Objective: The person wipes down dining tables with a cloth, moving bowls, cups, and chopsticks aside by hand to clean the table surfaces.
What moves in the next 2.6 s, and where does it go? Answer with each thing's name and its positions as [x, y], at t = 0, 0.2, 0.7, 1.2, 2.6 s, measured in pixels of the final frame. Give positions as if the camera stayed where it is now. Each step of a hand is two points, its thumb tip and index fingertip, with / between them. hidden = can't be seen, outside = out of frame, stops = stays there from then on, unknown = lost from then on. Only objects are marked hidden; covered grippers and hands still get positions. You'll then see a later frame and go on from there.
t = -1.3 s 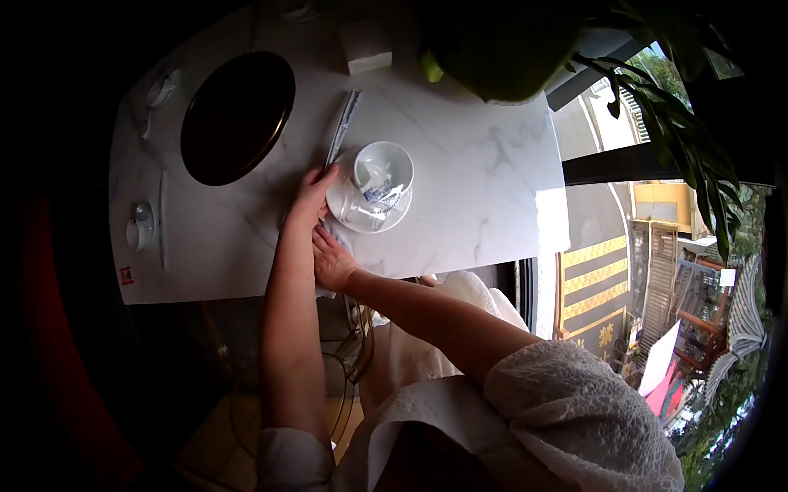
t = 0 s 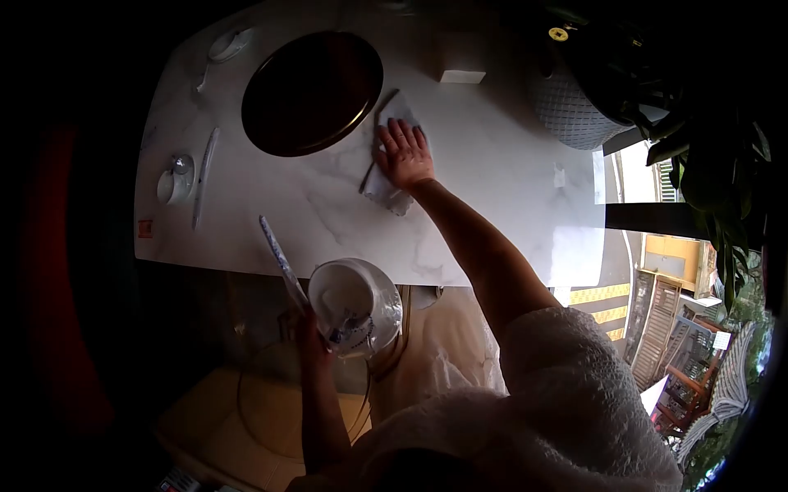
grey-white wiping cloth: [393, 157] [494, 176] [435, 162] [550, 178] [370, 139]
white plate stacked with bowl, spoon and glass: [355, 307] [366, 298] [374, 289] [367, 292] [367, 292]
chopsticks in a blue-and-white sleeve: [283, 266] [298, 244] [299, 230] [293, 235] [284, 248]
left hand: [307, 307]/[314, 303] [316, 291]/[325, 286] [319, 283]/[329, 279] [313, 284]/[321, 292] [310, 292]/[319, 303]
right hand: [381, 152]/[384, 126] [496, 157]/[511, 137] [417, 164]/[419, 134] [560, 147]/[577, 137] [356, 139]/[354, 114]

